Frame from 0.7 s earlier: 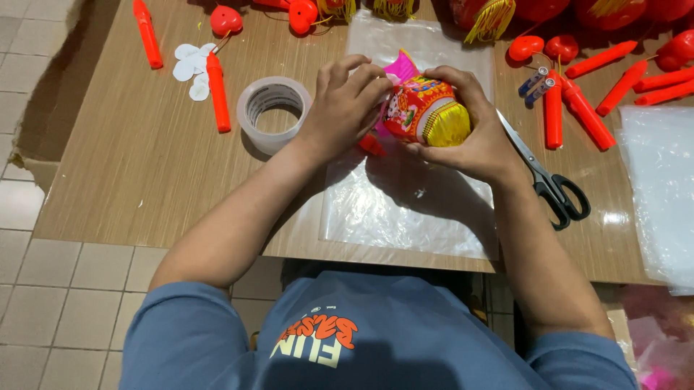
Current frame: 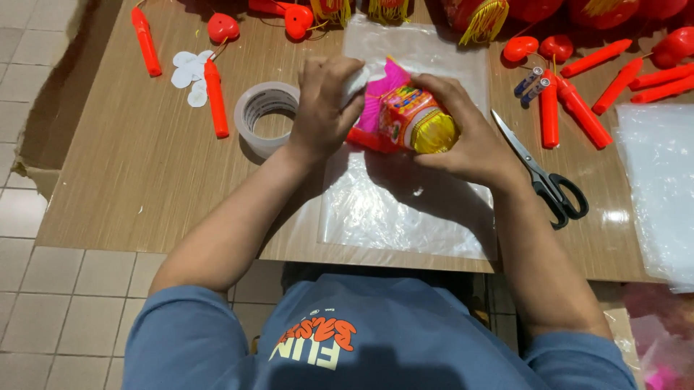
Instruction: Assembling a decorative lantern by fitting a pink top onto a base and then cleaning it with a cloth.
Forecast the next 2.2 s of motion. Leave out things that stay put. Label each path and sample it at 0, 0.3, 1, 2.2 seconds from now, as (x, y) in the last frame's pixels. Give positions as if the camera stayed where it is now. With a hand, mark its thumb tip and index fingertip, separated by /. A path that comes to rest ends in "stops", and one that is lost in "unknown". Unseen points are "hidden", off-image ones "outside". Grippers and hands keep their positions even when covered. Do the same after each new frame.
red lantern with pink top and yellow tassel: (410, 115) (407, 129) (405, 105) (425, 108)
white cloth: (355, 82) (377, 97) (357, 86) (344, 82)
left hand: (362, 95)/(362, 67) (379, 110)/(394, 81) (364, 98)/(356, 79) (358, 81)/(351, 85)
right hand: (415, 158)/(415, 80) (413, 168)/(405, 97) (382, 150)/(424, 77) (433, 152)/(436, 71)

